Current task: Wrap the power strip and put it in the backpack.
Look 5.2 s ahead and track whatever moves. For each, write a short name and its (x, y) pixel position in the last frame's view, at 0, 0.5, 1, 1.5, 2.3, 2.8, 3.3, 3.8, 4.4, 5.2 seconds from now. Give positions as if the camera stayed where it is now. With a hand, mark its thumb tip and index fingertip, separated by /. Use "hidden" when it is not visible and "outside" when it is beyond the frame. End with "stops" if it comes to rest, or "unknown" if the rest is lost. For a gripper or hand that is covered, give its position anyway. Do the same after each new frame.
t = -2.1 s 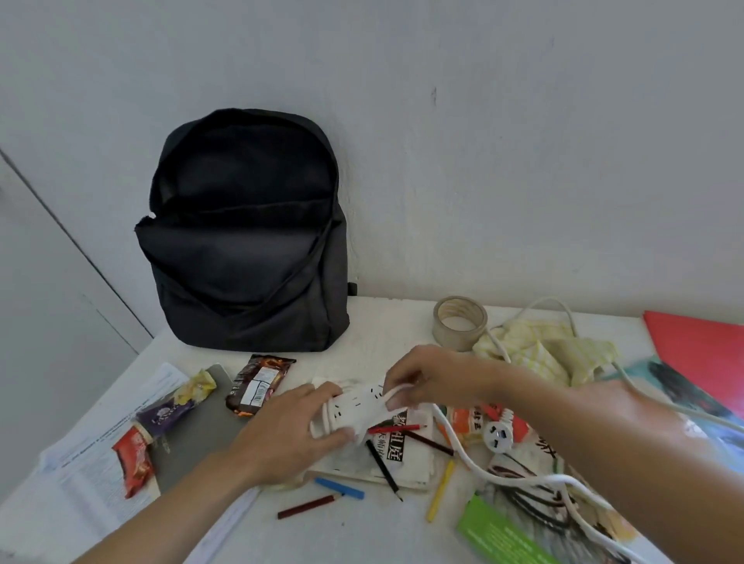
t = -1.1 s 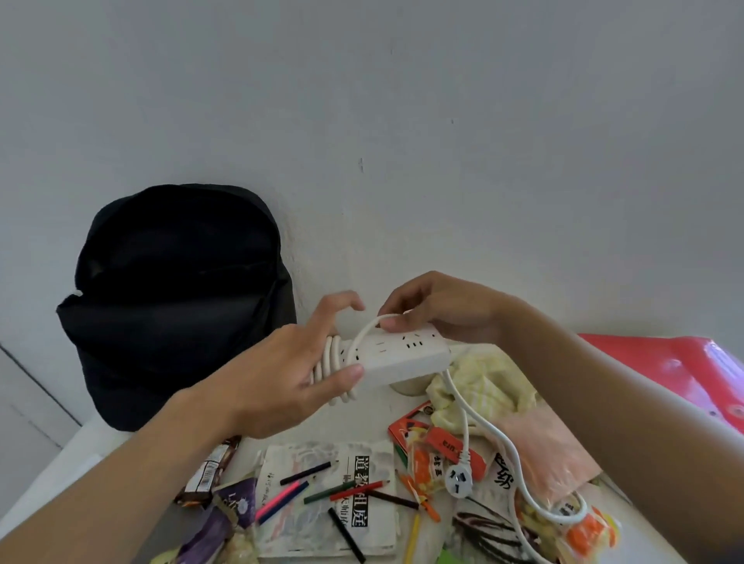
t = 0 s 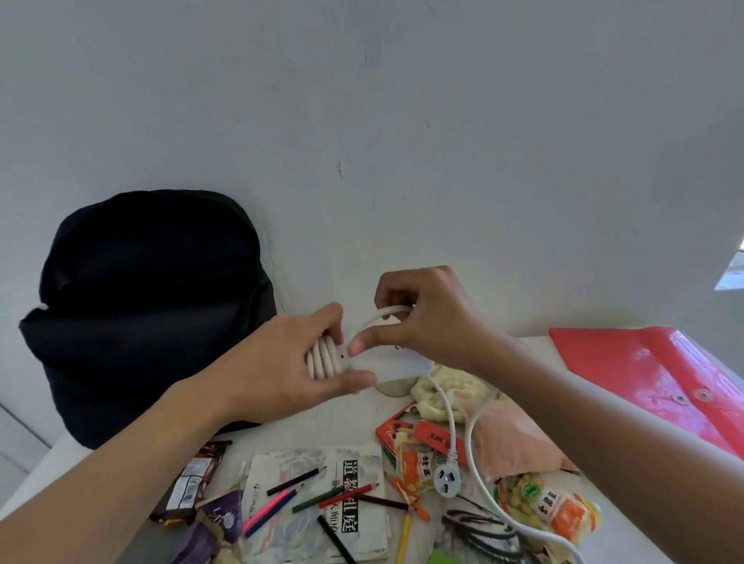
white power strip with cord: (363, 358) (365, 328) (328, 296) (357, 333) (384, 335) (311, 252) (372, 340) (342, 255) (329, 307) (320, 246)
left hand: (374, 382)/(337, 355) (353, 315)/(371, 286) (334, 280)/(321, 296) (369, 346)/(347, 317) (368, 327)/(367, 289) (323, 241)/(298, 248) (393, 384)/(353, 325) (334, 224)/(337, 196) (347, 313)/(327, 292) (304, 206)/(309, 237)
right hand: (349, 350)/(394, 321) (384, 282)/(379, 292) (367, 324)/(389, 335) (365, 307)/(380, 281) (374, 282)/(372, 293) (393, 320)/(424, 349) (374, 328)/(394, 291) (396, 263)/(404, 303) (362, 265)/(373, 249) (388, 282)/(417, 326)

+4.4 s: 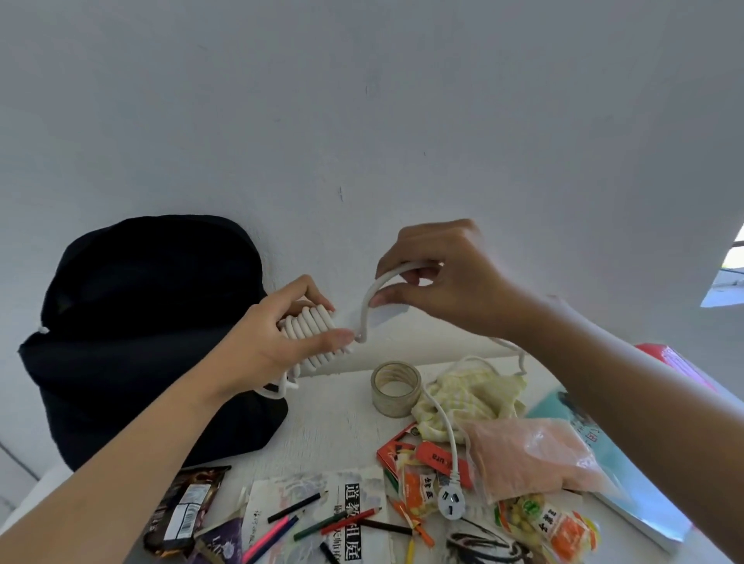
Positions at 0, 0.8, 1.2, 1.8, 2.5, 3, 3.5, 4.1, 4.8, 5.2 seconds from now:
white power strip with cord: (335, 329) (327, 271) (363, 310) (405, 359) (318, 301) (375, 331) (370, 309) (317, 266) (354, 329) (358, 296)
left hand: (353, 336)/(332, 315) (314, 235)/(315, 262) (373, 295)/(370, 296) (417, 387)/(422, 346) (336, 296)/(317, 280) (384, 351)/(369, 311) (360, 308)/(352, 227) (313, 238)/(314, 233) (365, 347)/(374, 307) (351, 295)/(361, 250)
right hand: (367, 289)/(377, 273) (391, 305)/(420, 347) (385, 289)/(407, 286) (400, 355)/(411, 326) (390, 313)/(421, 329) (359, 283)/(374, 293) (404, 281)/(403, 264) (403, 297)/(412, 307) (374, 275)/(375, 283) (404, 278)/(414, 281)

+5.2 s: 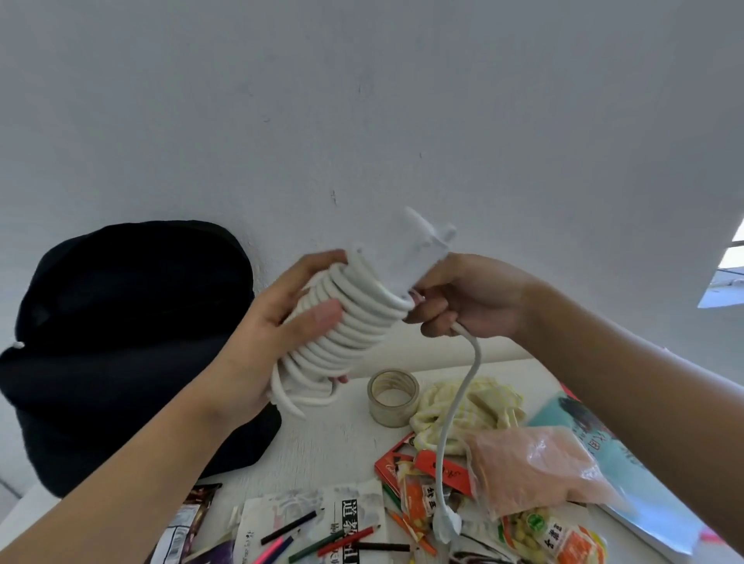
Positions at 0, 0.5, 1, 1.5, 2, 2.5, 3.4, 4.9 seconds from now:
white power strip with cord: (355, 312) (302, 270) (339, 327) (377, 349) (435, 404) (323, 290) (329, 381) (289, 335)
left hand: (347, 315)/(357, 261) (295, 246)/(297, 222) (346, 352)/(360, 300) (373, 362)/(391, 309) (443, 428)/(485, 347) (320, 277)/(330, 236) (345, 390)/(356, 349) (297, 314)/(304, 289)
right hand: (403, 290)/(414, 293) (403, 290)/(436, 314) (376, 323)/(382, 321) (385, 284)/(411, 288) (387, 343)/(400, 354) (406, 293)/(420, 334) (342, 352)/(356, 343) (395, 282)/(412, 260)

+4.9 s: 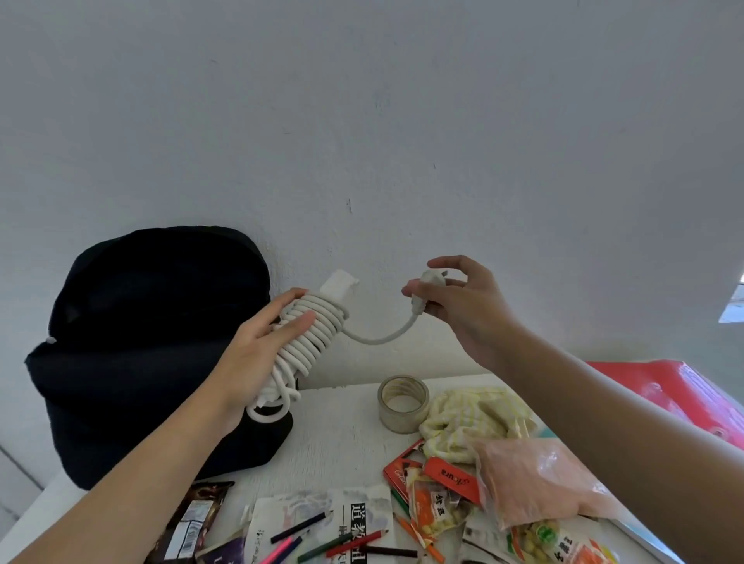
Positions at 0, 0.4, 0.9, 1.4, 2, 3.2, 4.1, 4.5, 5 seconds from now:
white power strip with cord: (305, 337) (302, 363) (347, 384) (345, 356) (331, 343) (368, 287) (373, 275) (388, 271) (389, 275)
left hand: (312, 316)/(320, 293) (316, 339)/(324, 322) (362, 371)/(379, 334) (342, 343)/(333, 327) (328, 316)/(342, 331) (303, 290)/(296, 262) (302, 274)/(312, 261) (327, 280)/(327, 251) (318, 261)/(340, 243)
right hand: (408, 288)/(425, 267) (377, 293)/(367, 236) (339, 272)/(310, 251) (385, 313)/(366, 313) (361, 292)/(353, 287) (414, 261)/(403, 278) (419, 257)/(397, 272) (429, 259)/(395, 275) (431, 257)/(398, 274)

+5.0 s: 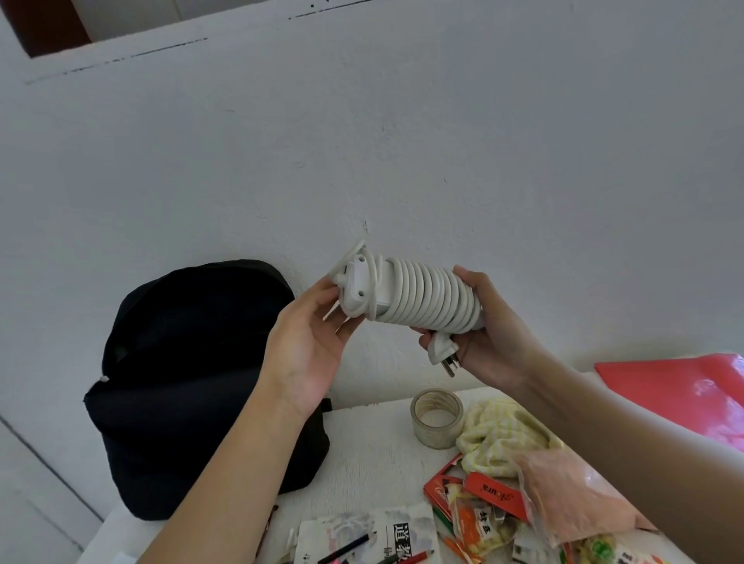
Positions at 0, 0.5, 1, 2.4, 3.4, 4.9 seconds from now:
white power strip with cord: (409, 294) (404, 297) (403, 293) (370, 354) (263, 332) (251, 362)
black backpack: (205, 388) (205, 388) (205, 388) (205, 388) (205, 388) (229, 391)
left hand: (340, 287)/(359, 268) (343, 291)/(352, 275) (336, 297)/(347, 275) (388, 402)/(391, 341) (286, 361)/(255, 329) (213, 398)/(218, 367)
right hand: (449, 272)/(418, 291) (445, 269)/(424, 287) (445, 268)/(420, 279) (368, 324)/(389, 295) (233, 312)/(262, 296) (226, 373)/(249, 347)

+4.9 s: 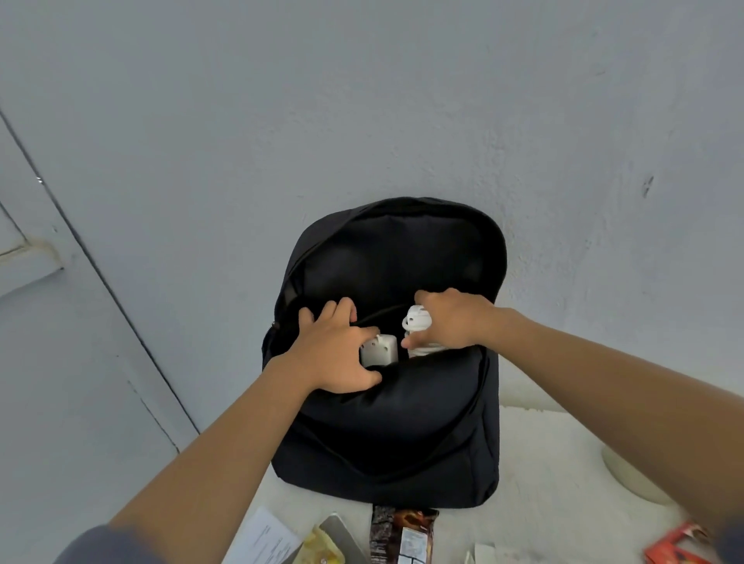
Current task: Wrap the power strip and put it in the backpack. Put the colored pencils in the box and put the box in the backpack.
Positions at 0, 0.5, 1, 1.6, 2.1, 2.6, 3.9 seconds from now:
white power strip with cord: (421, 333) (423, 346) (430, 349) (448, 338) stops
roll of packing tape: (637, 474) (637, 474) (637, 474) (637, 474) (637, 474) (637, 474) (585, 370)
black backpack: (389, 361) (386, 353) (389, 354) (404, 353) (398, 357) (397, 350) (397, 350)
left hand: (381, 367)/(379, 329) (398, 347)/(372, 339) (402, 345)/(383, 304) (377, 362)/(378, 325) (371, 385)/(380, 335) (509, 429)/(523, 418) (452, 341)/(463, 327)
right hand: (399, 342)/(418, 312) (416, 342)/(426, 330) (420, 347)/(423, 331) (431, 341)/(445, 341) (455, 377)/(449, 340) (573, 384)/(567, 394) (645, 346)/(629, 367)

